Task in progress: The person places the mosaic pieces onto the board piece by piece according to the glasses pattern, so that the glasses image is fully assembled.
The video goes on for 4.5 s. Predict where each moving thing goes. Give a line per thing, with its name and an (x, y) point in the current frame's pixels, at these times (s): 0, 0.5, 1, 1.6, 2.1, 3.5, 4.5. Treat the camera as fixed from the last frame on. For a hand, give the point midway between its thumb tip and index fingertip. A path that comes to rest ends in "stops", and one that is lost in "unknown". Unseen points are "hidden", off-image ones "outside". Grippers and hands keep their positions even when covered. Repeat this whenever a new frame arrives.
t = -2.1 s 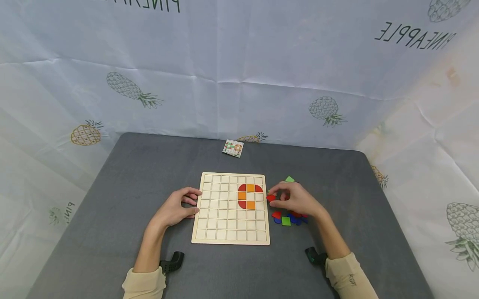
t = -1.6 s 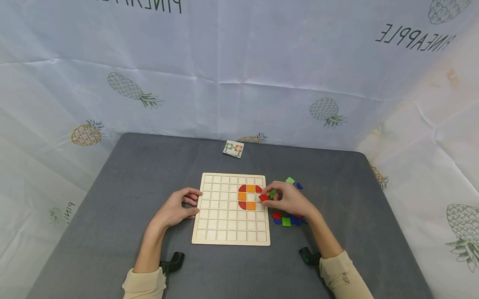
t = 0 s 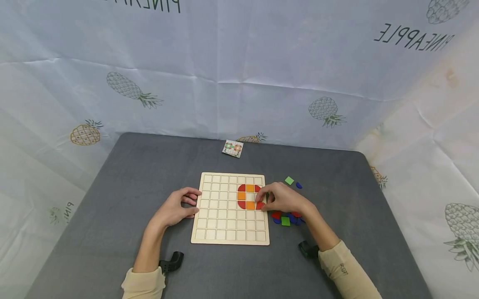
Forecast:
orange square tile: hidden hidden hidden (290, 206) (289, 207) (290, 205) (263, 196)
right hand: (259, 209) (258, 207) (267, 202) (286, 206) (291, 210) (291, 208) (263, 200)

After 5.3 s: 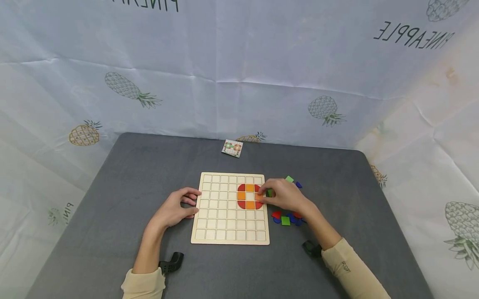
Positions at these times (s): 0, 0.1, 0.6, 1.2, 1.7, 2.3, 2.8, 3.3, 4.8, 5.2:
blue semicircle tile: (299, 184) (299, 184) (299, 184) (299, 184) (299, 184) (299, 184) (297, 183) (281, 190) (258, 215) (257, 214)
right hand: (259, 201) (260, 201) (263, 199) (289, 186) (299, 187) (299, 188) (299, 188) (282, 195) (259, 216) (264, 216)

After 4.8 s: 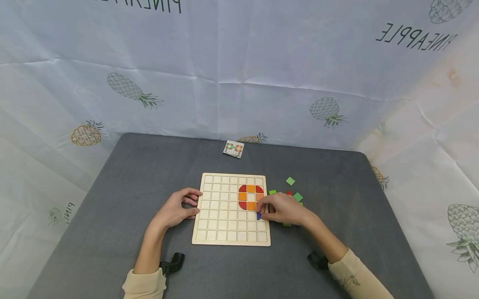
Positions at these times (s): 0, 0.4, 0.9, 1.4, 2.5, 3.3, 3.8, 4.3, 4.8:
blue semicircle tile: hidden hidden (277, 221) (278, 219) (271, 218) (262, 227) stops
right hand: (260, 217) (266, 217) (277, 225) (279, 224) (270, 224) (261, 232) (260, 228) (268, 225) (285, 221)

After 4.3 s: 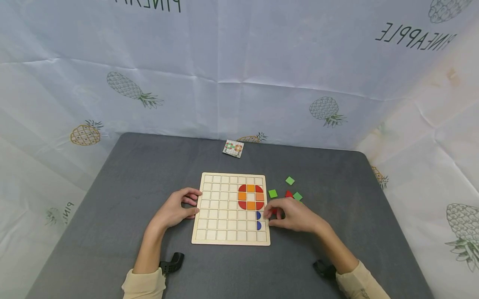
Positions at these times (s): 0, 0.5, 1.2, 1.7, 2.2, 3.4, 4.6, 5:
blue semicircle tile: hidden (289, 214) (291, 212) (290, 209) (291, 210) (268, 212) (253, 232) (252, 235)
right hand: (267, 224) (284, 220) (292, 216) (292, 213) (294, 215) (270, 217) (253, 237) (251, 240)

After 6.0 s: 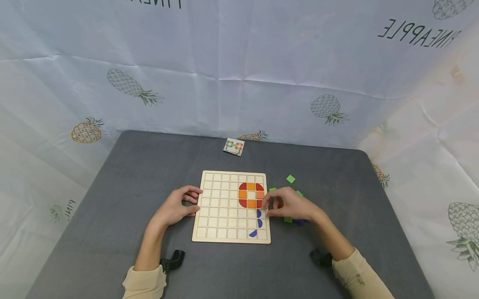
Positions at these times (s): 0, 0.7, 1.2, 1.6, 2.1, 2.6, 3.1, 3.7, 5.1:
light green square tile: (290, 179) (291, 178) (291, 178) (290, 178) (277, 178) (256, 185) (238, 190) (233, 194) (234, 193)
right hand: (265, 214) (289, 182) (292, 181) (292, 180) (277, 182) (256, 188) (238, 193) (232, 197) (264, 189)

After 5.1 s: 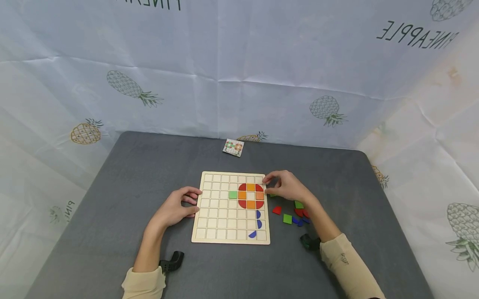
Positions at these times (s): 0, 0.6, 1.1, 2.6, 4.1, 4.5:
green square tile: (272, 194) (273, 192) (272, 190) (226, 193) stops
right hand: (264, 190) (274, 195) (273, 194) (225, 196) (259, 190) (277, 192)

